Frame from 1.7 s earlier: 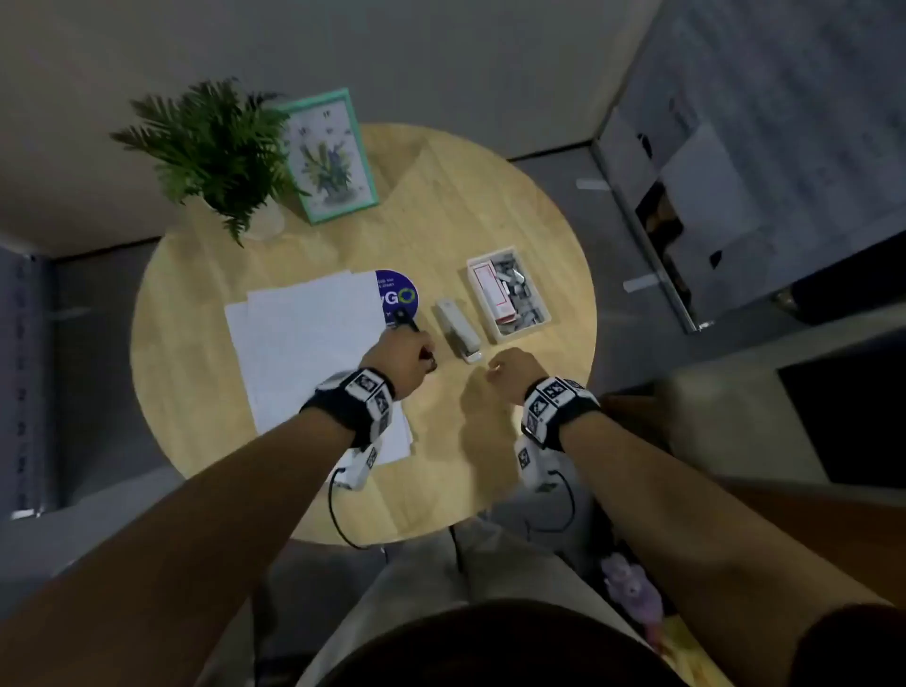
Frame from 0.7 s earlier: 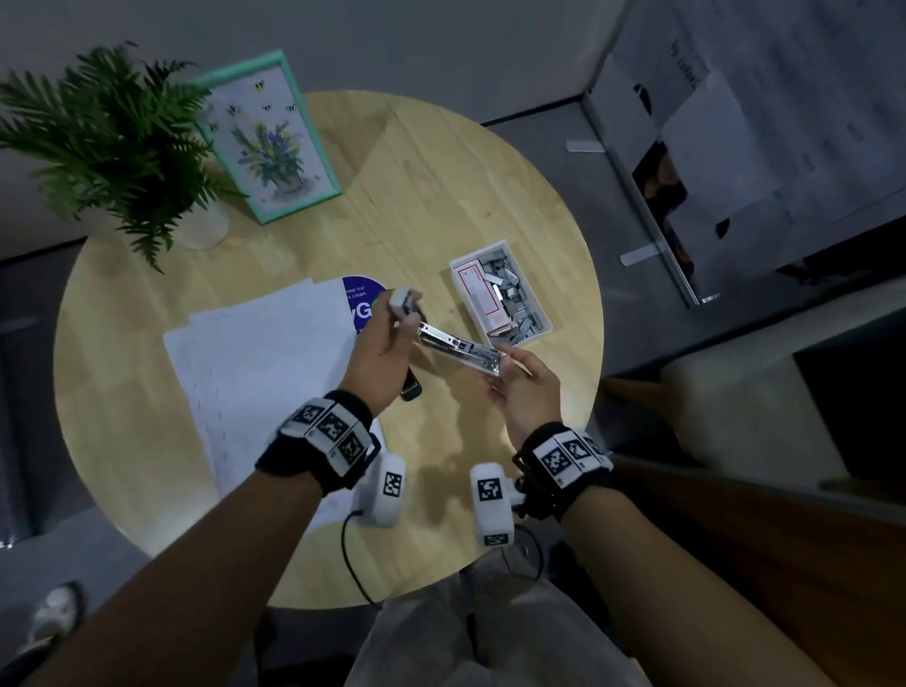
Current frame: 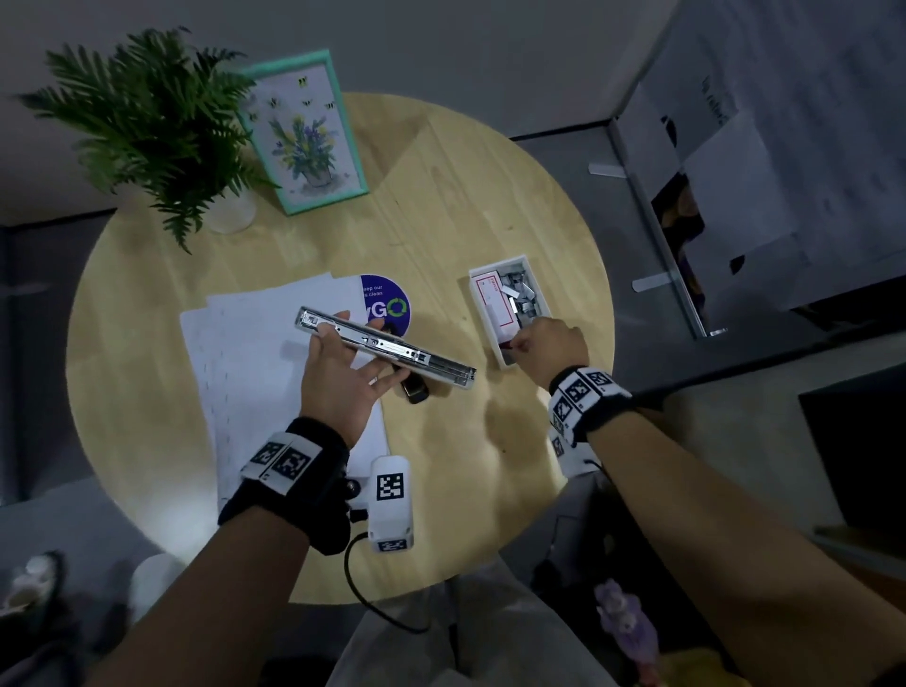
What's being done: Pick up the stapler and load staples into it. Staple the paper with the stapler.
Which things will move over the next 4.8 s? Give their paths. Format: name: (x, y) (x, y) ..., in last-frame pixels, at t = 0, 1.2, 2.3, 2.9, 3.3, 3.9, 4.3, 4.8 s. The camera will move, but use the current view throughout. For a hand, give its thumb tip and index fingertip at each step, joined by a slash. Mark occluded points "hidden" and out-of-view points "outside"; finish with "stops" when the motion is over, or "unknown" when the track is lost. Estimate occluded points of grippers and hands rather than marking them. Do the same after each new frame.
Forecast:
white stapler: (385, 347) (402, 344) (382, 339) (380, 341) (385, 340) (397, 346) (398, 388) (341, 411)
small strip of staples: (512, 344) (524, 322) (451, 345) (451, 344) (450, 345) hidden hidden hidden
left hand: (335, 322)/(356, 315) (349, 315)/(375, 310) (328, 329)/(362, 315) (326, 330)/(360, 317) (332, 331)/(363, 317) (322, 332)/(353, 321) (363, 367)/(362, 336) (254, 392)/(252, 360)
right hand: (517, 343)/(513, 347) (528, 330)/(527, 321) (464, 353)/(457, 345) (467, 350)/(461, 338) (466, 350)/(456, 343) (488, 327)/(462, 331) (437, 361)/(413, 382) (316, 437)/(345, 428)

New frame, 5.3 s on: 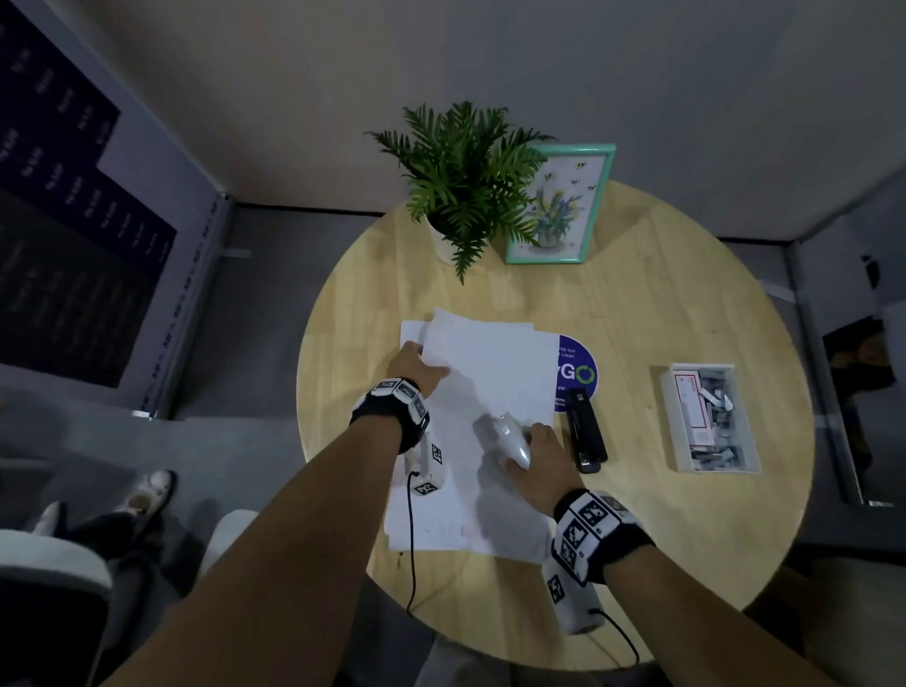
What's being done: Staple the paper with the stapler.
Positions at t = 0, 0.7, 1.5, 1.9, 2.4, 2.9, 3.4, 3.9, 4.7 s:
white stapler: (511, 441) (664, 323) (745, 284) (763, 279) (792, 299) (815, 436) (795, 462) (787, 443) (766, 321)
white paper sheet: (478, 425) (513, 431) (603, 411) (623, 414) (643, 430) (660, 428) (711, 402) (693, 417) (563, 384)
left hand: (448, 366)/(420, 350) (489, 356)/(502, 344) (589, 397)/(614, 372) (634, 408)/(637, 391) (658, 407)/(630, 385) (640, 429)/(662, 429) (696, 454)/(683, 446) (652, 433)/(673, 421) (482, 419)/(492, 413)
right hand: (501, 455)/(522, 439) (637, 295)/(648, 298) (721, 201)/(717, 238) (720, 209)/(727, 242) (835, 210)/(802, 233) (766, 372)/(752, 367) (719, 456)/(731, 387) (699, 413)/(755, 396) (746, 282)/(743, 286)

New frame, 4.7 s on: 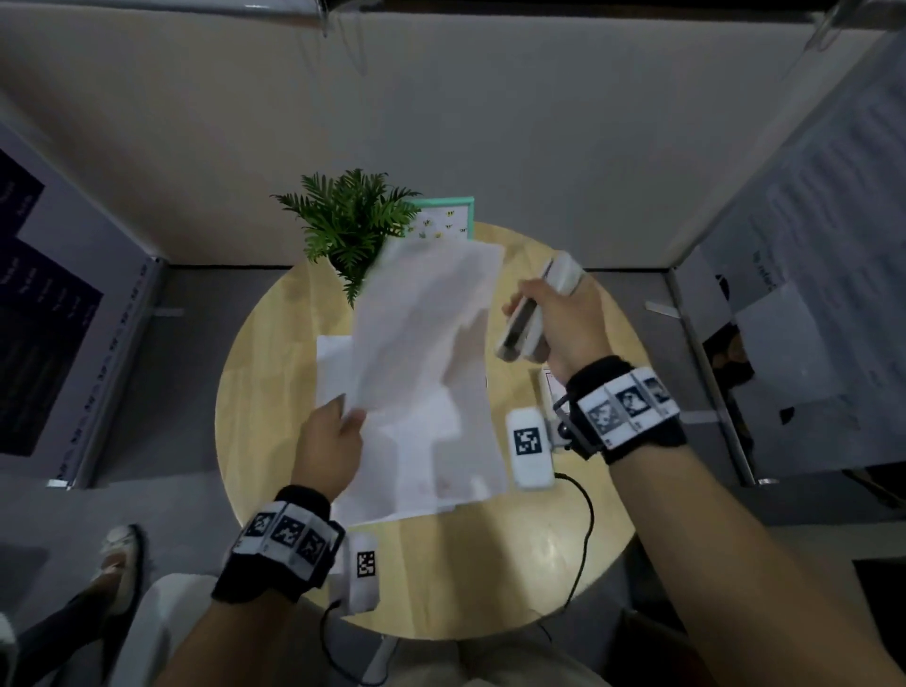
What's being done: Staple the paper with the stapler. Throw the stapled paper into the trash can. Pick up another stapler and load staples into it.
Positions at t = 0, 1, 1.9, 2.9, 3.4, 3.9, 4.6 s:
white stapler: (538, 307) hidden (517, 420) stops
black stapler: (477, 432) (477, 432) (477, 432) (477, 432) (477, 432) (478, 443) (513, 421)
white paper sheet: (425, 375) (350, 459) (41, 403) hidden hidden hidden hidden
left hand: (356, 407)/(368, 404) (280, 455)/(286, 453) outside unknown
right hand: (516, 281)/(528, 286) (394, 358)/(399, 297) (271, 365)/(274, 361) (323, 444)/(336, 422) (391, 449)/(397, 436) (518, 487)/(510, 481) (565, 430)/(543, 428)

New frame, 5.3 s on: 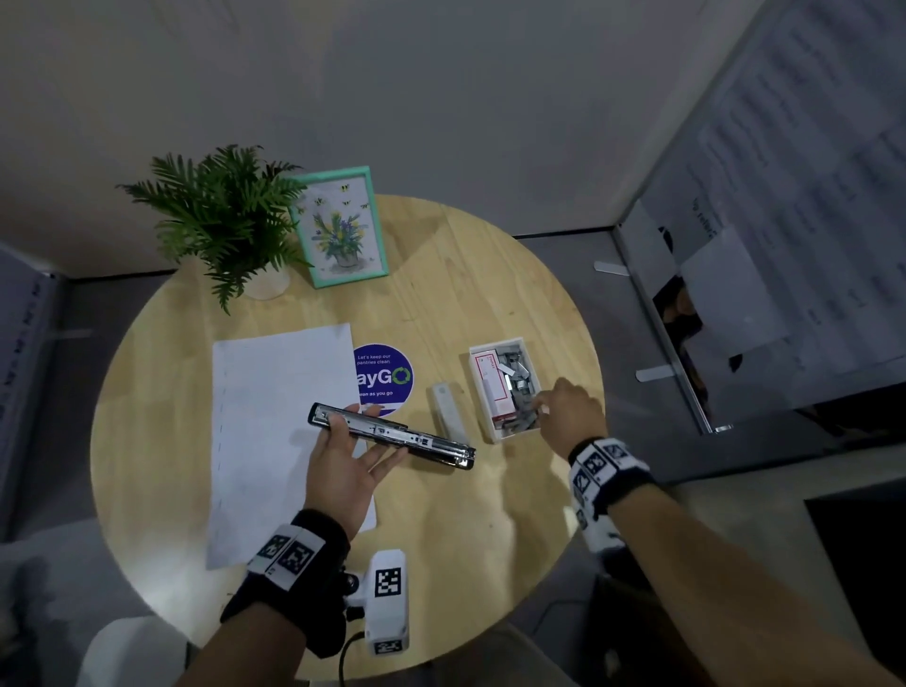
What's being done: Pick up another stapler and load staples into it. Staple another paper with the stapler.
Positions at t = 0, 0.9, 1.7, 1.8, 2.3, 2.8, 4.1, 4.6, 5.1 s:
black stapler: (392, 435) (388, 442) (386, 419) (385, 414) (361, 410) (357, 413) (398, 438) (371, 441) (381, 428)
white paper sheet: (286, 439) (286, 439) (286, 439) (286, 439) (286, 439) (286, 439) (286, 439) (286, 439) (307, 440)
small strip of staples: hidden hidden (521, 386) (502, 388) (429, 411) (421, 412) hidden hidden hidden
left hand: (342, 412)/(368, 409) (338, 420)/(362, 413) (331, 398)/(359, 393) (325, 395)/(356, 390) (302, 396)/(335, 386) (296, 400)/(327, 389) (375, 425)/(388, 389) (304, 411)/(314, 377) (250, 374)/(199, 367)
right hand: (550, 413)/(532, 408) (513, 424)/(522, 423) (532, 393)/(537, 398) (511, 398)/(517, 400) (442, 415)/(437, 406) (433, 420)/(423, 413) (409, 391)/(391, 425) (375, 398)/(348, 439) (385, 397)/(365, 415)

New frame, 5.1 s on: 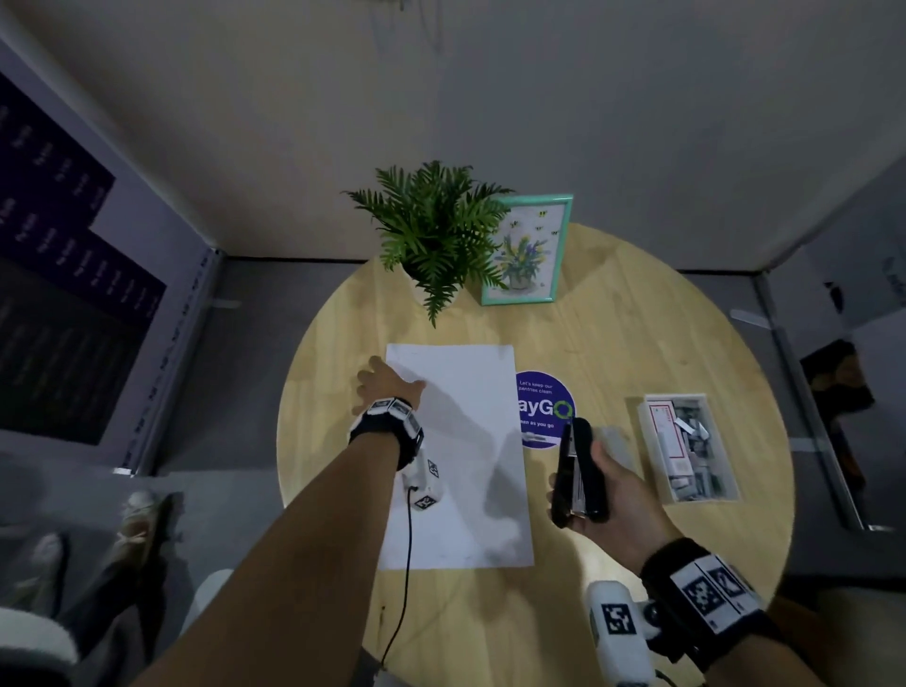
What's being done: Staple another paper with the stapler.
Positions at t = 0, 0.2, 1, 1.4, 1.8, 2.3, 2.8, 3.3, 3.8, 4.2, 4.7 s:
black stapler: (579, 472) (577, 482) (689, 313) (708, 353) (730, 363) (729, 372) (723, 448) (704, 443) (707, 427) (750, 369) (616, 386)
white paper sheet: (456, 453) (458, 456) (568, 499) (601, 492) (614, 490) (618, 504) (623, 436) (622, 427) (627, 419) (627, 385) (432, 436)
left hand: (425, 382)/(378, 366) (429, 378)/(377, 365) (561, 428)/(566, 429) (605, 444)/(588, 479) (646, 457)/(615, 472) (626, 468)/(635, 446) (599, 485)/(617, 459) (581, 473)/(613, 446) (588, 460)/(621, 430) (569, 462)/(573, 454) (376, 495)/(377, 480)
right hand: (590, 440)/(556, 452) (588, 450)/(557, 461) (668, 276)/(678, 279) (677, 306)/(690, 316) (701, 297)/(717, 338) (736, 309)/(726, 331) (673, 412)/(696, 412) (642, 444)/(693, 418) (650, 422)/(698, 411) (692, 335)/(714, 341) (599, 365)/(616, 360)

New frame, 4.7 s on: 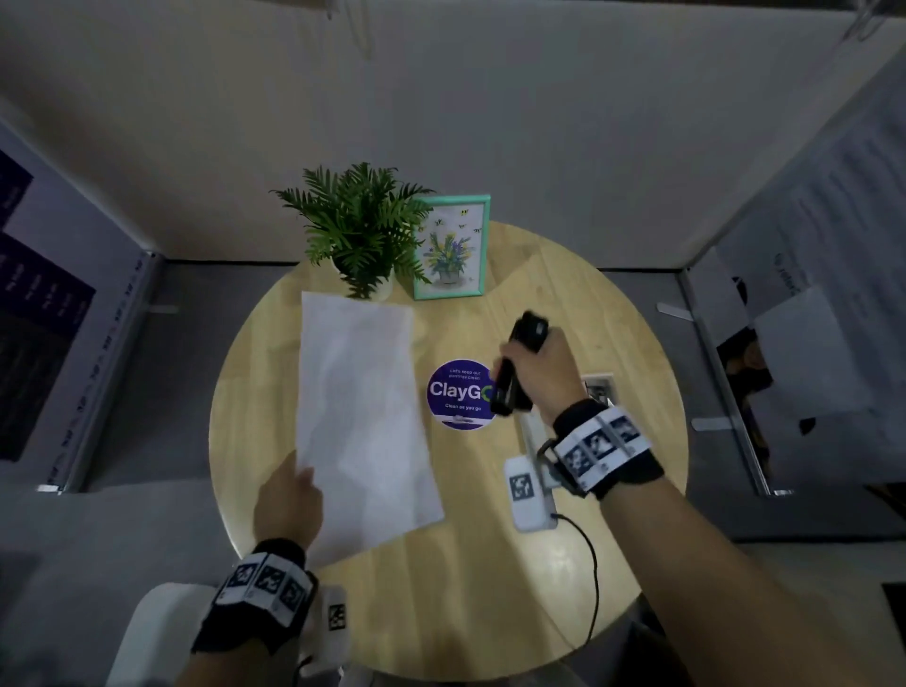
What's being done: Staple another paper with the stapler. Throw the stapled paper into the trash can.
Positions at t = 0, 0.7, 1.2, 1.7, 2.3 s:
black stapler: (518, 363) (488, 450) stops
white paper sheet: (362, 422) (337, 437) (194, 447) outside (57, 479)
left hand: (304, 478)/(306, 465) (255, 494)/(269, 498) (48, 482)/(69, 490) outside outside
right hand: (502, 344)/(518, 340) (461, 355)/(469, 361) (259, 368)/(261, 377) (115, 381)/(115, 374) (74, 538)/(66, 557)

